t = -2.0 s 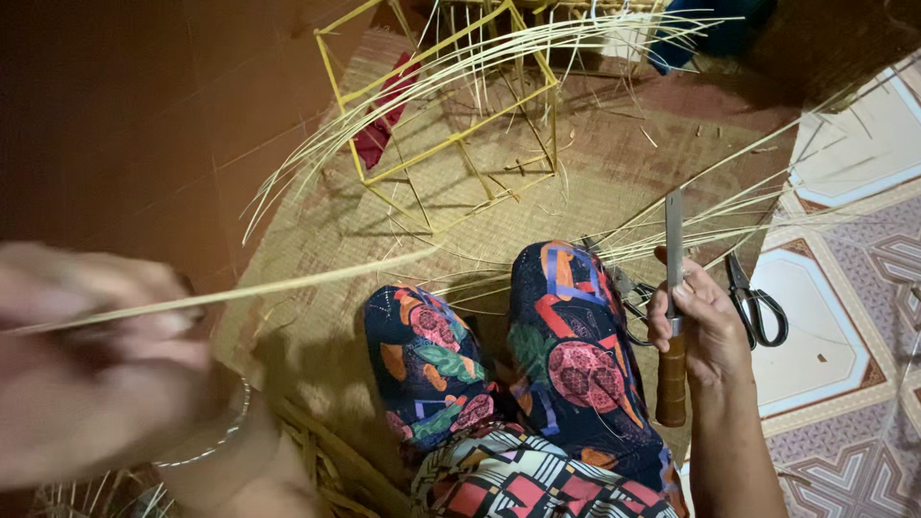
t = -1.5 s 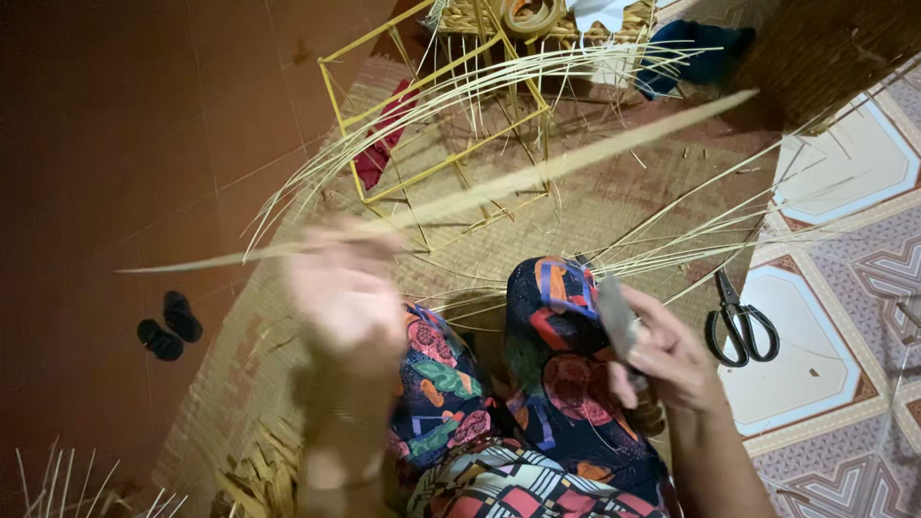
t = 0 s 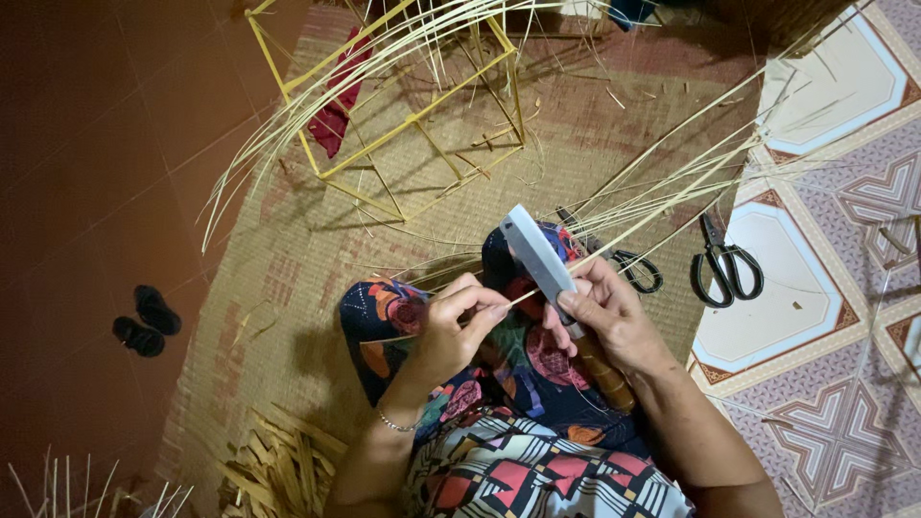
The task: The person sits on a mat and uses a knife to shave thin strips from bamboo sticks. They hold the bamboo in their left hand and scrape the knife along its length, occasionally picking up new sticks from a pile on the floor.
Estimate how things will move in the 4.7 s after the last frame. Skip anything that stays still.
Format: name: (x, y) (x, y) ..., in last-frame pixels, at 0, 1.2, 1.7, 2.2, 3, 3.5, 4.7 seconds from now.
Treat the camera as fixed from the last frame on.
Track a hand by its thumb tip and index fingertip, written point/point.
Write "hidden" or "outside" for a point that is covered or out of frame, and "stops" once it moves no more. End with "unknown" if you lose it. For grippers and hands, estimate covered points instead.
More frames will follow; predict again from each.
wooden-handled knife: (567, 309) (614, 272) (600, 278) (566, 306) (600, 283) (622, 268) (563, 307)
thin bamboo strip: (583, 263) (560, 269) (554, 271) (568, 273) (541, 289) (511, 299) (526, 299)
left hand: (502, 308)/(503, 304) (426, 345)/(430, 346) (426, 338)/(430, 320) (518, 303)/(519, 301) (467, 331)/(469, 336) (435, 339)/(438, 345) (517, 307)/(516, 306)
right hand: (565, 293)/(560, 282) (613, 257)/(617, 250) (598, 263)/(603, 260) (564, 294)/(561, 281) (600, 268)/(600, 261) (621, 252)/(623, 248) (561, 291)/(560, 288)

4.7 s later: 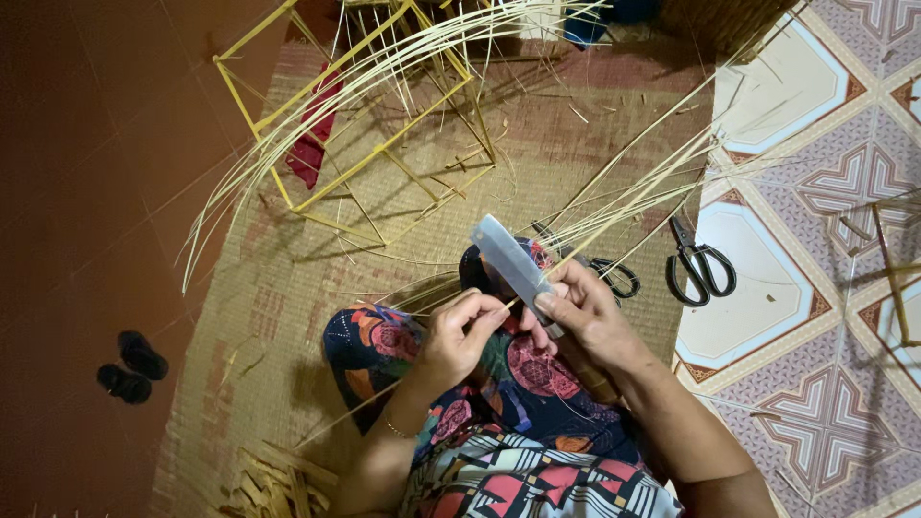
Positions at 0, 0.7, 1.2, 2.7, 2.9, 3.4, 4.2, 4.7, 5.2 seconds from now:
wooden-handled knife: (545, 311) (565, 294) (603, 266) (627, 161) (618, 166) (655, 215) (706, 170) (591, 286) (582, 279)
thin bamboo strip: (509, 305) (497, 319) (482, 324) (460, 279) (461, 285) (481, 280) (469, 296) (529, 233) (542, 252)
left hand: (501, 313)/(500, 313) (483, 332)/(486, 338) (449, 349)/(450, 354) (400, 324)/(403, 316) (410, 317)/(413, 307) (424, 314)/(426, 307) (408, 332)/(411, 327) (479, 286)/(485, 272) (478, 300)/(478, 298)
right hand: (542, 295)/(542, 292) (564, 279)/(565, 276) (602, 251)/(604, 245) (629, 165)/(624, 158) (618, 167)/(615, 161) (651, 202)/(648, 189) (710, 151)/(706, 141) (582, 271)/(565, 230) (579, 265)/(567, 233)

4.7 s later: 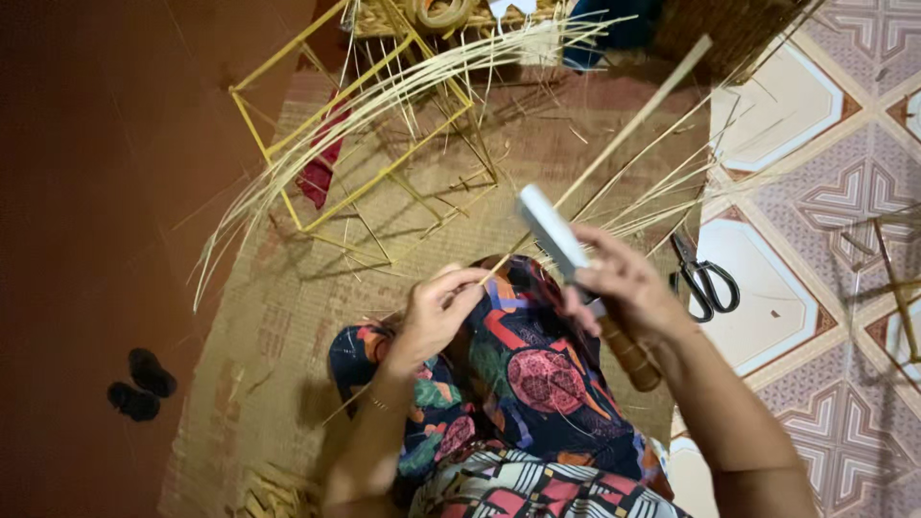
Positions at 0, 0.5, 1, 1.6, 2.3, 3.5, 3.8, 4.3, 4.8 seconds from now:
wooden-handled knife: (587, 288) (578, 281) (558, 296) (552, 302) (546, 314) (575, 292) (588, 285) (541, 323) (567, 300)
thin bamboo strip: (525, 237) (533, 256) (560, 239) (555, 248) (559, 258) (540, 282) (538, 264) (543, 269) (528, 288)
left hand: (477, 291)/(483, 277) (476, 304)/(477, 303) (473, 316)/(482, 322) (476, 325)/(488, 326) (492, 324)/(498, 330) (475, 351)/(476, 354) (467, 335)/(468, 333) (486, 326)/(489, 318) (453, 344)/(456, 340)
right hand: (578, 273)/(561, 234) (574, 267)/(562, 236) (553, 282)/(547, 264) (550, 292)/(546, 272) (544, 301)/(539, 289) (574, 279)/(572, 267) (585, 274)/(578, 244) (534, 311)/(526, 297) (562, 284)/(561, 275)

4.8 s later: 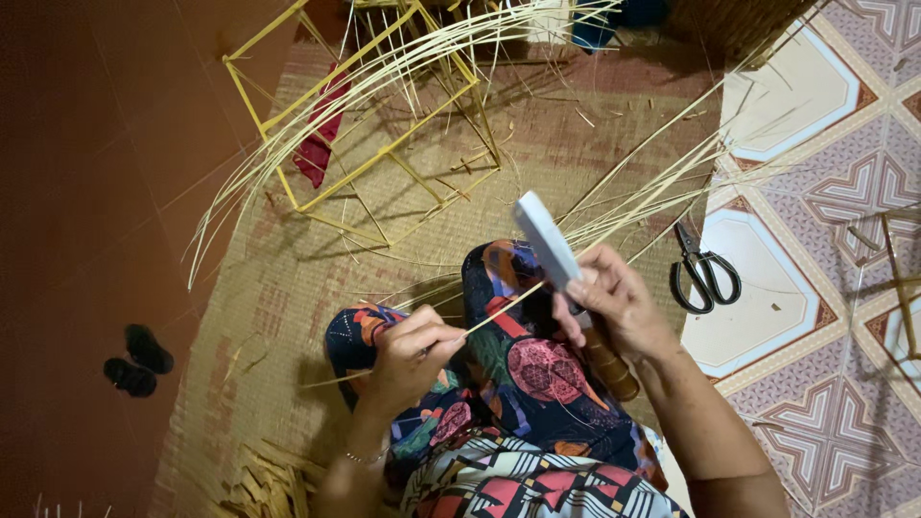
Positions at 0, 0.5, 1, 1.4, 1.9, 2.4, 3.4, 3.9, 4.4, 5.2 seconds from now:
wooden-handled knife: (576, 296) (590, 282) (580, 285) (592, 282) (683, 244) (711, 279) (739, 293) (757, 295) (701, 284) (546, 316)
thin bamboo strip: (540, 285) (530, 285) (531, 286) (531, 287) (471, 280) (359, 113) (375, 79) stops
thin bamboo strip: hidden hidden hidden hidden hidden hidden hidden (538, 252) (545, 199) (566, 234)
left hand: (459, 339)/(461, 335) (417, 359)/(416, 357) (432, 361)/(438, 332) (448, 337)/(450, 332) (382, 319)/(387, 309) (449, 89)/(458, 74) (491, 161)/(498, 143) (490, 251)/(492, 242) (507, 219)/(511, 211) (482, 291)/(483, 281)
right hand: (571, 281)/(569, 271) (587, 265)/(589, 257) (577, 268)/(582, 263) (589, 261)/(593, 257) (689, 218)/(685, 212) (727, 260)/(718, 250) (756, 281)/(746, 259) (764, 285)/(764, 255) (710, 271)/(699, 236) (536, 300)/(525, 275)

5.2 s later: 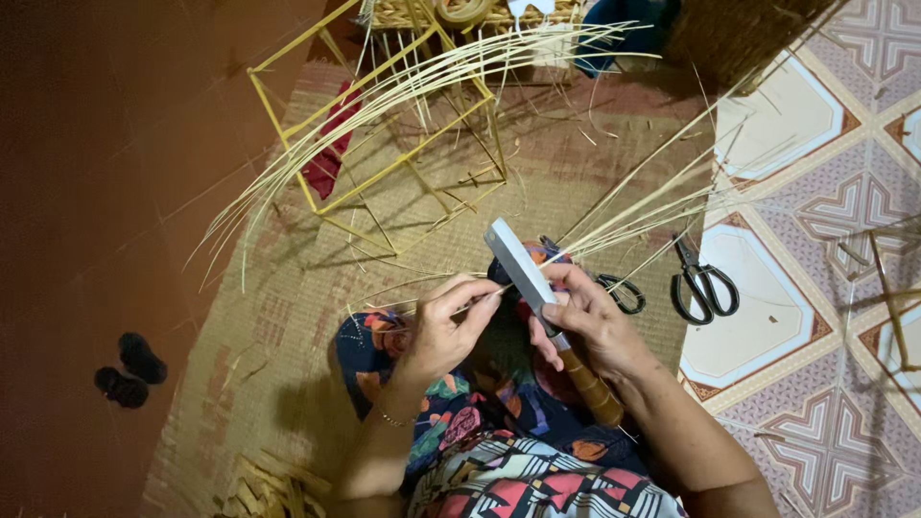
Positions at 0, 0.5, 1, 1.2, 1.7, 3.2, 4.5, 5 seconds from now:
wooden-handled knife: (554, 325) (565, 315) (588, 304) (596, 302) (540, 321) (661, 254) (572, 301) (601, 290)
thin bamboo strip: (573, 248) (565, 260) (517, 283) (496, 291) (567, 251) (504, 278) (542, 278) (531, 283)
left hand: (493, 300)/(494, 290) (482, 308)/(486, 300) (418, 332)/(423, 323) (390, 336)/(395, 328) (500, 299)/(501, 290) (378, 333)/(381, 325) (481, 315)/(484, 311) (445, 324)/(449, 319)
right hand: (546, 310)/(534, 286) (560, 296)/(554, 272) (587, 289)/(583, 256) (593, 285)/(590, 252) (539, 306)/(533, 283) (667, 235)/(673, 219) (568, 288)/(554, 276) (604, 275)/(588, 259)

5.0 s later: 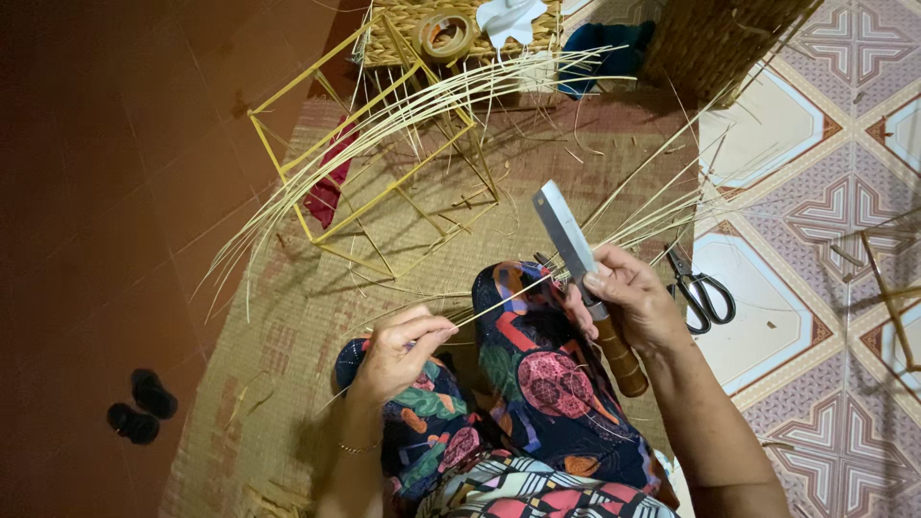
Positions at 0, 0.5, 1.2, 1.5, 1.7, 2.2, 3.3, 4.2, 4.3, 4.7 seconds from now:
wooden-handled knife: (591, 291) (619, 277) (718, 247) (646, 277) (616, 296) (584, 301) (527, 295) (524, 314) (528, 312) (550, 298)
thin bamboo strip: (525, 289) (504, 299) (391, 314) (150, 344) (0, 389) (132, 317) (495, 267) (538, 259) (540, 257) (514, 283)
left hand: (445, 333)/(449, 328) (404, 351)/(410, 344) (338, 330)/(342, 323) (105, 328)/(96, 329) outside (125, 332)/(128, 328) (471, 298)/(491, 298) (481, 309)/(484, 305) (477, 312)/(482, 308) (445, 337)/(450, 332)
right hand: (593, 276)/(577, 262) (623, 262)/(605, 242) (733, 219)/(713, 183) (650, 263)/(625, 220) (618, 286)/(585, 245) (592, 297)/(560, 250) (517, 274)/(505, 262) (518, 291)/(515, 282) (522, 290)/(520, 280) (546, 277)/(542, 265)

